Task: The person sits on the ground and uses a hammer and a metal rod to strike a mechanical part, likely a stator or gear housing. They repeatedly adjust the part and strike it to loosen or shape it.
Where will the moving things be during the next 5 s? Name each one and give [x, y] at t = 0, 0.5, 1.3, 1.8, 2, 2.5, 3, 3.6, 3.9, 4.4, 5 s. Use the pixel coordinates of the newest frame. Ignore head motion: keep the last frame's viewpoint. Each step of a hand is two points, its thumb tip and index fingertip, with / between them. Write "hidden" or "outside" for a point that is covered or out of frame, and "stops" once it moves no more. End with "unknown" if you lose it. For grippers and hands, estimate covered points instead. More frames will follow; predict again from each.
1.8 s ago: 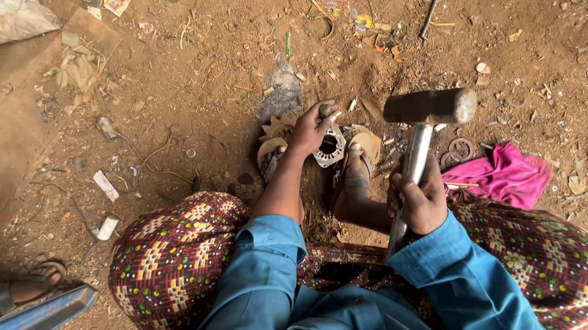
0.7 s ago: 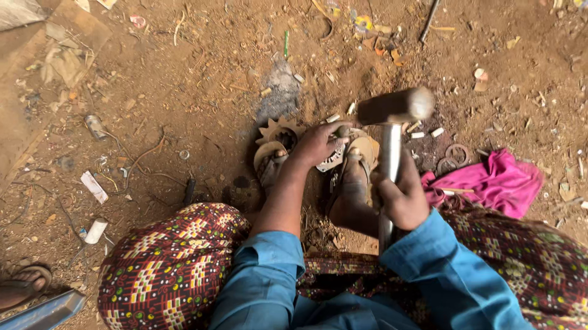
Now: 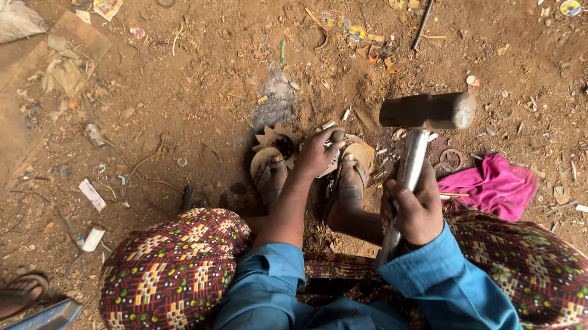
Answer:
steel-handled sledge hammer: [415, 152] [410, 159] [400, 167] [411, 163] [408, 166] [398, 149] [412, 141] [410, 156] [408, 154] [413, 159] [405, 156]
metal punch rod: [336, 138] [336, 138] [344, 94] [328, 122] [330, 121] [340, 132] [341, 139] [343, 138] [340, 105] [336, 131] [345, 139]
left hand: [345, 140]/[344, 124] [342, 146]/[341, 130] [352, 107]/[348, 91] [336, 129]/[335, 112] [339, 127]/[339, 110] [349, 141]/[347, 123] [347, 146]/[348, 127] [351, 143]/[350, 125] [347, 120]/[343, 107] [344, 138]/[342, 123] [349, 146]/[348, 127]
right hand: [391, 182]/[398, 166] [392, 183]/[397, 172] [386, 184]/[390, 178] [393, 181]/[397, 173] [392, 183]/[395, 175] [378, 182]/[389, 152] [390, 178]/[397, 152] [393, 176]/[398, 169] [391, 178]/[397, 170] [394, 181]/[401, 171] [385, 190]/[394, 163]

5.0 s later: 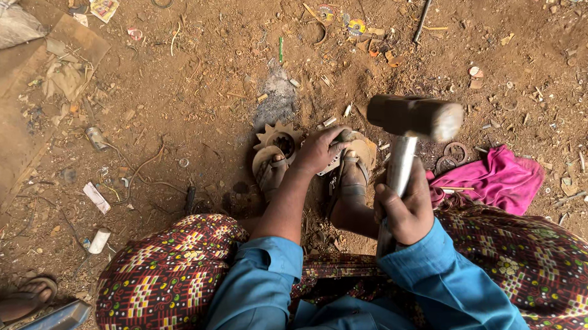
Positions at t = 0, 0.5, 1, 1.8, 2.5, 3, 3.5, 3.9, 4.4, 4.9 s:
steel-handled sledge hammer: [402, 156] [398, 148] [400, 152] [401, 159] [414, 159] [415, 152] [408, 153] [395, 156] [363, 159] [365, 158]
metal punch rod: [345, 138] [341, 141] [340, 133] [341, 137] [318, 120] [334, 127] [335, 129] [336, 130] hidden hidden
slotted motor stator: [324, 158] [324, 158] [321, 141] [318, 140] [321, 149] stops
left hand: [348, 144]/[347, 125] [343, 150]/[347, 130] [353, 141]/[348, 127] [355, 141]/[359, 133] [334, 121]/[330, 120] [346, 130]/[343, 128] [347, 134]/[344, 132] [348, 136]/[346, 133] [356, 143]/[357, 133] [351, 146]/[350, 143]
right hand: [382, 190]/[391, 162] [382, 181]/[390, 154] [382, 178]/[389, 166] [389, 173]/[388, 173] [401, 173]/[401, 170] [396, 181]/[402, 169] [386, 188]/[394, 164] [377, 191]/[384, 163] [359, 187]/[365, 159] [360, 190]/[365, 163]

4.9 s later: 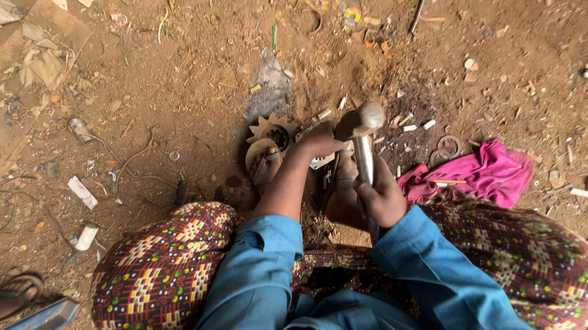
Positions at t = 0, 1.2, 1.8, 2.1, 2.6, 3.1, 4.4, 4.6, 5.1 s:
steel-handled sledge hammer: [364, 154] [420, 153] [402, 165] [401, 167] [377, 140] [357, 139] [388, 156] [378, 157] [358, 159]
metal punch rod: hidden [361, 107] [301, 109] [305, 113] [310, 122] [318, 112] [310, 137] [311, 141] [316, 142]
left hand: [348, 142]/[346, 140] [364, 104]/[353, 89] [308, 110]/[303, 99] [313, 117]/[308, 104] [320, 129]/[314, 114] [326, 115]/[323, 97] [318, 144]/[311, 128] [319, 147]/[313, 129] [325, 147]/[319, 127]
right hand: [359, 186]/[364, 159] [408, 173]/[408, 168] [393, 180]/[390, 179] [391, 181]/[389, 176] [361, 177]/[368, 145] [352, 175]/[352, 147] [371, 192]/[376, 167] [364, 194]/[369, 172] [355, 197]/[360, 160]

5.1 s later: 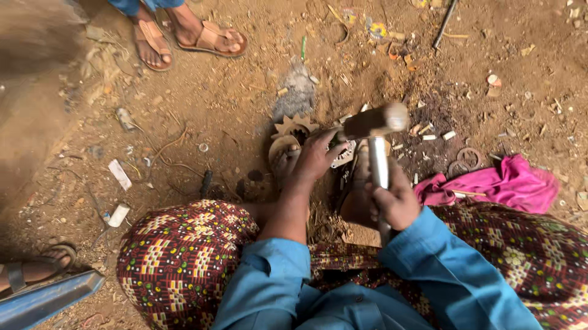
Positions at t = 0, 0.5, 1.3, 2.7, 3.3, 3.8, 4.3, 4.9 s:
steel-handled sledge hammer: [378, 154] [426, 147] [411, 152] [428, 146] [429, 146] [414, 150] [396, 162] [412, 151]
metal punch rod: [338, 139] [338, 139] [347, 143] [348, 134] [356, 141] [355, 145] stops
left hand: [347, 144]/[342, 125] [345, 147]/[342, 130] [355, 150]/[349, 134] [355, 143]/[350, 127] [363, 150]/[359, 130] [360, 153]/[357, 133] [355, 154]/[353, 137] [363, 148]/[359, 131]
right hand: [373, 190]/[380, 156] [404, 183]/[410, 161] [394, 187]/[401, 163] [405, 180]/[414, 154] [405, 182]/[414, 155] [394, 184]/[401, 162] [381, 190]/[388, 167] [395, 180]/[398, 162]

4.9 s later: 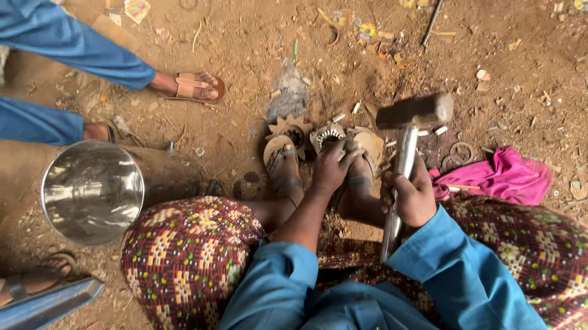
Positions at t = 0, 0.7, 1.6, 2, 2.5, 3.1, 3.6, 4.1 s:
steel-handled sledge hammer: [407, 148] [417, 150] [396, 164] [415, 147] [447, 168] [430, 200] [451, 203] [406, 220]
metal punch rod: [348, 147] [329, 130] [347, 146] [348, 145] [349, 146] [310, 121] [279, 101] [273, 104]
left hand: [359, 146]/[354, 130] [340, 133]/[333, 121] [353, 153]/[348, 135] [354, 151]/[348, 136] [363, 141]/[356, 140] [362, 142]/[355, 135] [298, 106]/[281, 98] [283, 103]/[274, 105]
right hand: [391, 177]/[394, 160] [402, 173]/[406, 163] [381, 191]/[388, 165] [394, 177]/[400, 160] [431, 188]/[430, 179] [428, 216]/[421, 208] [451, 218]/[440, 209] [405, 233]/[405, 235]

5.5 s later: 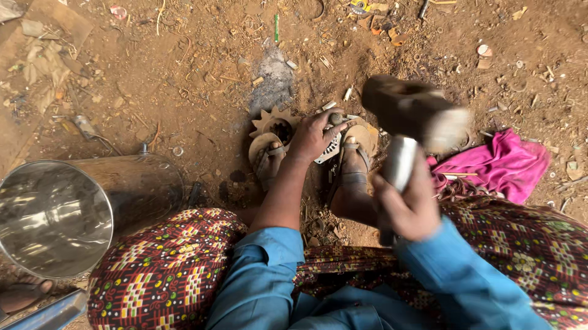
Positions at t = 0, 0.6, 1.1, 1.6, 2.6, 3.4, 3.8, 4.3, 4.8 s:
steel-handled sledge hammer: [401, 154] [399, 142] [416, 150] [410, 147] [425, 145] [415, 152] [411, 160] [425, 157] [420, 154]
metal punch rod: [334, 120] [319, 81] [333, 115] [341, 117] [341, 120] [340, 124] [324, 108] [332, 120] [344, 131]
left hand: [344, 129]/[340, 113] [334, 95]/[334, 83] [344, 122]/[340, 108] [348, 127]/[343, 113] [350, 130]/[350, 110] [345, 134]/[346, 117] [336, 108]/[334, 94] [342, 126]/[337, 110] [352, 140]/[346, 119]
right hand: [382, 188]/[394, 157] [376, 177]/[386, 151] [393, 181]/[403, 158] [385, 179]/[397, 151] [402, 170]/[407, 160] [400, 173]/[401, 167] [398, 173]/[398, 171] [405, 176]/[410, 168] [393, 189]/[408, 159]

